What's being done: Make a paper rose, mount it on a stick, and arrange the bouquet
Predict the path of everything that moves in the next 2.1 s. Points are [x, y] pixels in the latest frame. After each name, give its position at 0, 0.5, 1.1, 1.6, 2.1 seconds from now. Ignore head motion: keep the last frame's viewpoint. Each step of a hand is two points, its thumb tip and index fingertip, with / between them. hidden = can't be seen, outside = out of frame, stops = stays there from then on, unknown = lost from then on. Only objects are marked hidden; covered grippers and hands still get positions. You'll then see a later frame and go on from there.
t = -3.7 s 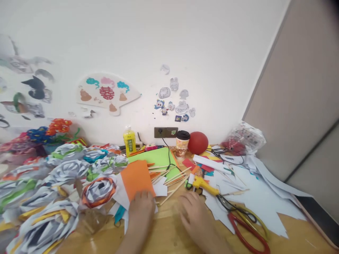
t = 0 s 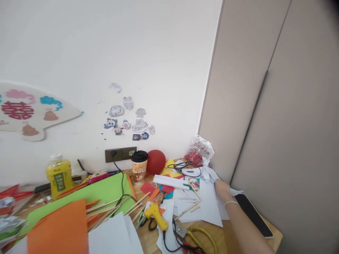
green and white paper sheets: [220, 185] [221, 159] outside outside outside
right hand: [214, 181]/[217, 180] [225, 166]/[224, 161] [138, 247]/[140, 230] [148, 239]/[148, 232] outside/[143, 234]

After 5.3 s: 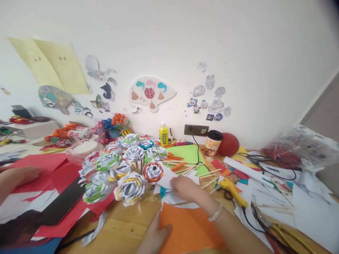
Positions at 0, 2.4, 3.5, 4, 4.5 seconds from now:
orange paper sheet: [188, 229] hidden hidden [171, 249] [180, 244]
small teal case: [163, 191] [163, 191] [163, 191] [163, 191] [168, 184]
right hand: [175, 189]/[174, 188] [271, 208]/[274, 195] unknown

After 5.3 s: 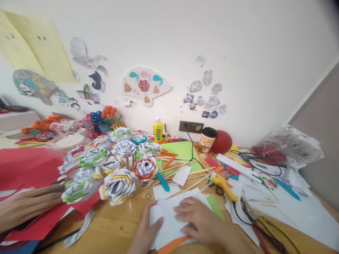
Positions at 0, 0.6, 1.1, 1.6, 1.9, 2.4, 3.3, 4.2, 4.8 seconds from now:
stack of white and colored paper sheets: [179, 220] [180, 223] [180, 221] [182, 218] [183, 218] [179, 221] hidden [179, 208] [176, 214]
small white paper scrap: [182, 176] [182, 176] [182, 176] [177, 175] [185, 172] [169, 208] hidden hidden hidden
left hand: [160, 213]/[156, 204] [160, 223]/[155, 202] [159, 211]/[154, 202] [160, 218]/[154, 201] [158, 217]/[155, 198] [155, 207]/[152, 198] unknown
right hand: [182, 225]/[175, 220] [172, 189]/[172, 190] [175, 226]/[176, 222] [183, 173]/[182, 173] [184, 170]/[184, 173] [180, 208]/[181, 213] [203, 179]/[198, 173] unknown

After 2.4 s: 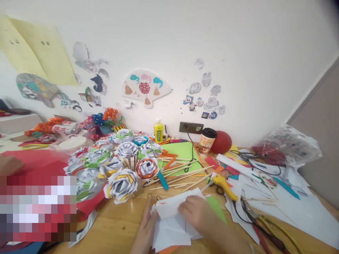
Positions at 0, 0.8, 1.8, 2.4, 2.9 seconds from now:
stack of white and colored paper sheets: [180, 220] hidden [179, 207] [177, 213] [169, 210]
right hand: [181, 207]/[182, 212] [203, 179]/[198, 173] unknown

